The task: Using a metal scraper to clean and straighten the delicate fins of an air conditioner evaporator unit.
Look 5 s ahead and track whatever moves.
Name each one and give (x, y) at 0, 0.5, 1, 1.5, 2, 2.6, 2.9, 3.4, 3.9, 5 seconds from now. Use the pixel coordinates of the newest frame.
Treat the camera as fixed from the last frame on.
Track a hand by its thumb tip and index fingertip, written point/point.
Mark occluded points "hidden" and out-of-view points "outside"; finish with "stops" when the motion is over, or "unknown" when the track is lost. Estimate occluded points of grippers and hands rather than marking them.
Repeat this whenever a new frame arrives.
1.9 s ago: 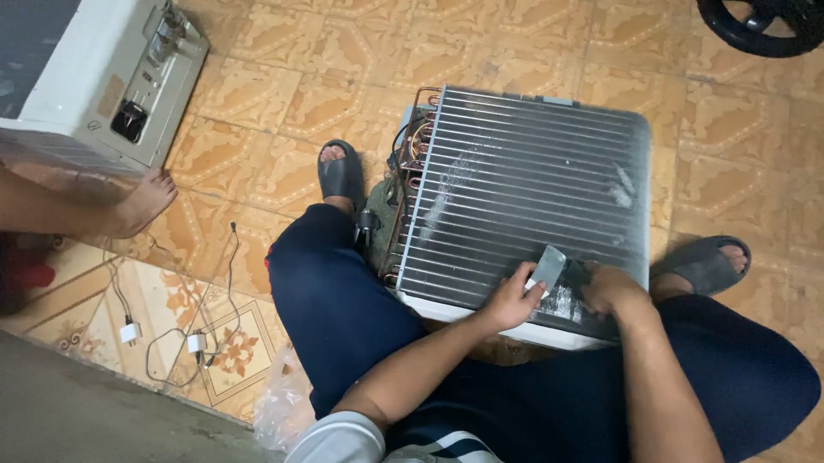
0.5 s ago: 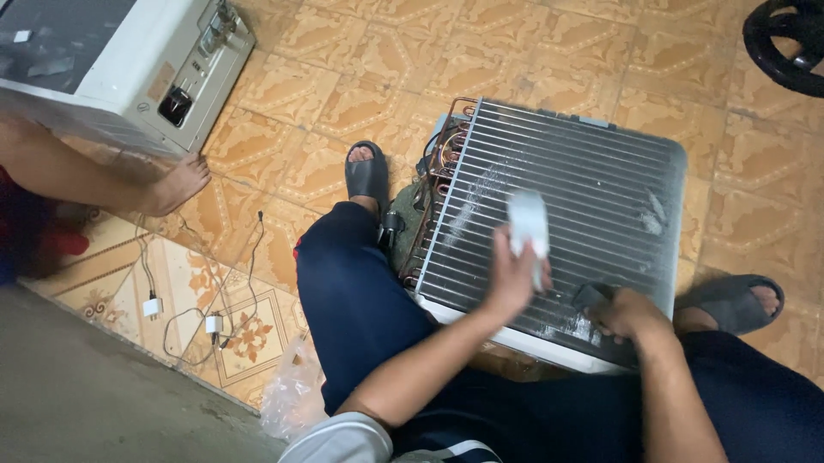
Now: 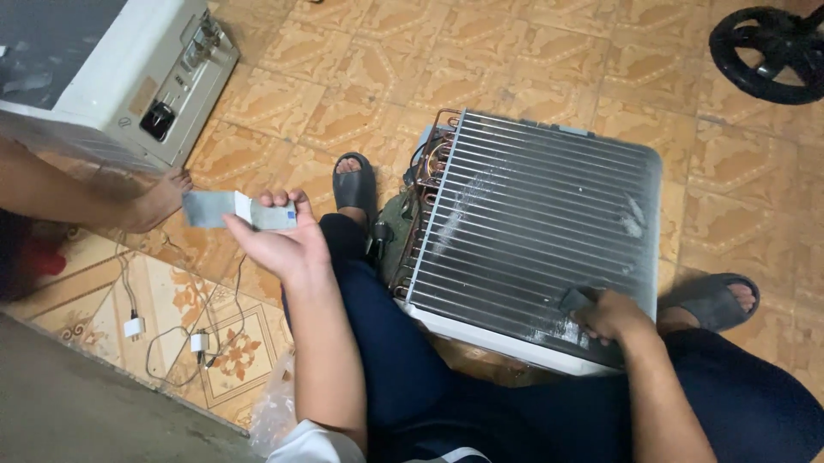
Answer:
bent gray metal scraper: (241, 211) (283, 197) (493, 227) (514, 237) (519, 245) (513, 260) (518, 276) (540, 322) (551, 324) (559, 327)
gray metal scraper: (575, 304) (579, 306) (572, 299) (565, 305) (583, 301) (585, 283) (617, 304) (590, 319) (581, 318) (589, 312)
left hand: (224, 211)/(253, 198) (263, 193)/(293, 189) (494, 225)/(494, 222) (520, 239)/(519, 231) (528, 249)/(526, 240) (519, 267)/(513, 243) (517, 284)/(512, 262) (546, 323)/(542, 324) (557, 323)/(552, 329) (565, 327)/(560, 331)
right hand: (582, 318)/(582, 306) (581, 320)/(584, 317) (572, 318)/(584, 314) (576, 328)/(569, 310) (598, 323)/(590, 309) (588, 299)/(591, 281) (624, 314)/(630, 307) (606, 327)/(598, 314) (599, 325)/(597, 311) (589, 325)/(599, 327)

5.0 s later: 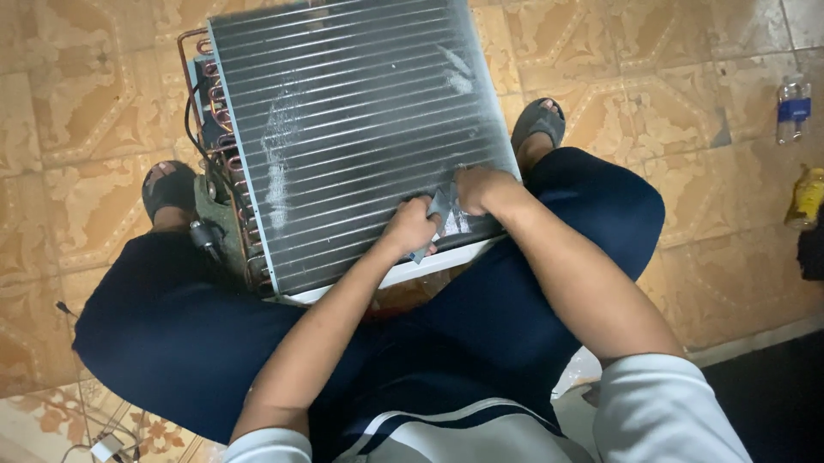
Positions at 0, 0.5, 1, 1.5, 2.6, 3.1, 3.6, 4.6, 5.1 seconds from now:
left hand: (438, 217)/(438, 220) (439, 217)/(446, 214) (438, 207)/(446, 201) (435, 218)/(442, 219) (438, 216)/(447, 214) (438, 219)/(444, 218) (439, 219)/(445, 217) (435, 223)/(443, 224) (433, 222)/(441, 225)
right hand: (462, 199)/(473, 193) (457, 204)/(461, 189) (458, 195)/(463, 182) (463, 206)/(469, 195) (458, 201)/(471, 201) (470, 206)/(477, 209) (464, 207)/(472, 214) (469, 210)/(474, 203) (470, 210)/(473, 216)

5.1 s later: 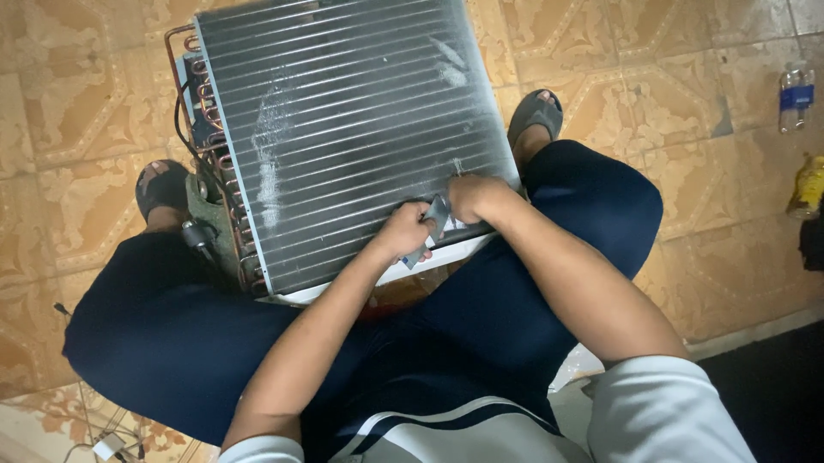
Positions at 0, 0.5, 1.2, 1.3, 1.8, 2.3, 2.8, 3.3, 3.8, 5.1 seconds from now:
bent gray metal scraper: (431, 228) (433, 228) (291, 151) (37, 105) (278, 214) (276, 179) (323, 191) (301, 188) (362, 217) (367, 213)
left hand: (431, 222)/(439, 225) (431, 222)/(441, 224) (277, 137)/(272, 115) outside/(18, 57) (257, 230)/(264, 230) (278, 202)/(265, 177) (323, 213)/(315, 185) (292, 216)/(283, 202) (342, 235)/(338, 231) (338, 225)/(348, 219)
right hand: (468, 209)/(471, 215) (472, 219)/(470, 208) (458, 203)/(466, 198) (459, 202)/(456, 182) (450, 201)/(455, 181) (448, 201)/(453, 184) (433, 202)/(448, 170) (434, 202)/(445, 171) (434, 207)/(440, 183) (436, 208)/(450, 204)

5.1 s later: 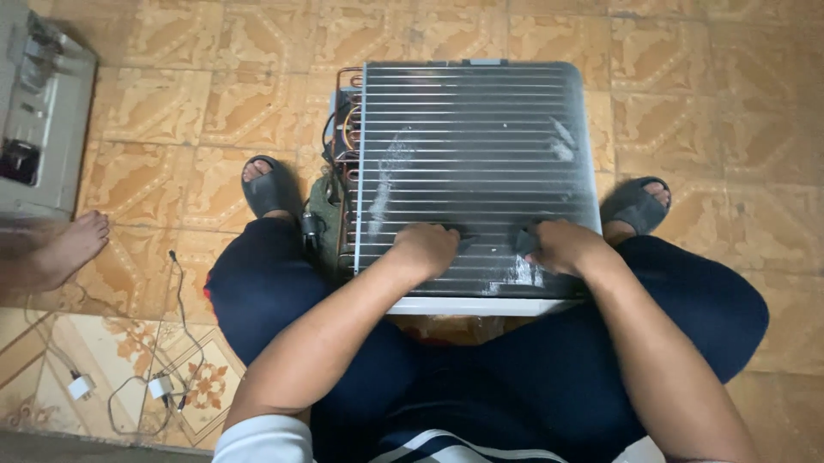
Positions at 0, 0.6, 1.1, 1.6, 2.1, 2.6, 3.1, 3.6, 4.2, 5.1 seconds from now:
bent gray metal scraper: (463, 240) (466, 241) (465, 241) (466, 242) (464, 244) (465, 251) (463, 258) (465, 266) (472, 251) (463, 251)
gray metal scraper: (527, 240) (523, 236) (523, 237) (523, 236) (524, 240) (530, 241) (530, 241) (527, 248) (515, 256) (508, 264)
left hand: (438, 243)/(444, 242) (441, 244)/(446, 244) (442, 243)/(445, 244) (439, 248)/(444, 246) (439, 249)/(444, 248) (438, 251)/(441, 257) (437, 255)/(436, 263) (443, 259)/(440, 269) (446, 249)/(448, 248) (437, 246)/(442, 257)
right hand: (529, 251)/(541, 251) (523, 248)/(535, 241) (522, 246)/(532, 238) (520, 248)/(534, 241) (523, 250)/(536, 245) (537, 251)/(542, 243) (534, 254)/(536, 239) (543, 261)/(534, 238) (529, 269)/(521, 248) (523, 272)/(521, 257)

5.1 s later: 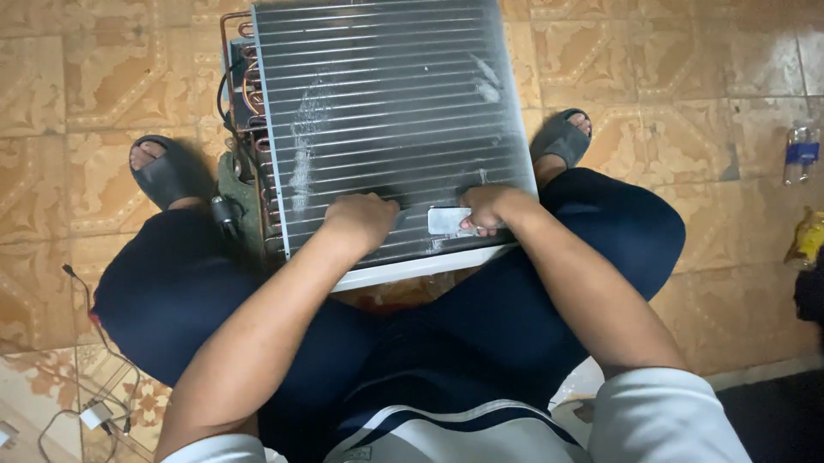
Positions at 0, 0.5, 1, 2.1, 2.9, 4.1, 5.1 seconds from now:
bent gray metal scraper: (399, 216) (415, 216) (452, 209) (455, 224) (455, 229) stops
gray metal scraper: (451, 220) (476, 204) (477, 194) (475, 210) (470, 215) stops
left hand: (370, 216)/(378, 225) (384, 218)/(398, 213) (447, 214)/(440, 204) (449, 228)/(445, 225) (452, 228)/(450, 223) (449, 234)/(446, 229) (447, 235)/(445, 230)
right hand: (466, 226)/(463, 210) (496, 211)/(495, 210) (493, 200)/(502, 195) (487, 215)/(484, 205) (485, 221)/(496, 226) (499, 229)/(500, 231) (495, 237)/(496, 235)

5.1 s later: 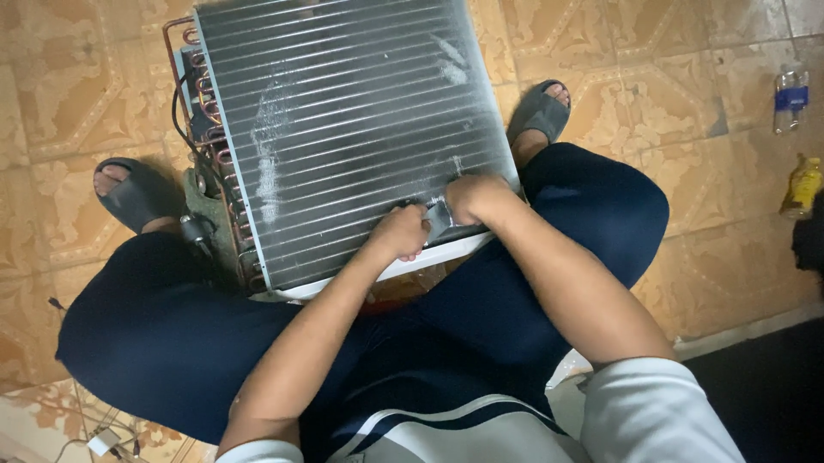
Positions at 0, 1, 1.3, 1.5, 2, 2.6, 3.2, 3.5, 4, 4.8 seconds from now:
bent gray metal scraper: (433, 223) (433, 227) (433, 225) (431, 227) (428, 233) (432, 241) (428, 236) stops
left hand: (425, 226)/(423, 220) (432, 219)/(437, 221) (430, 227)/(427, 217) (429, 232)/(428, 228) (429, 227)/(431, 224) (442, 229)/(446, 230) (428, 232)/(433, 235) stops
right hand: (475, 222)/(476, 221) (461, 214)/(472, 220) (470, 217)/(477, 221) (468, 214)/(478, 214) (472, 212)/(474, 221) (458, 215)/(465, 225) (466, 216)/(473, 222) stops

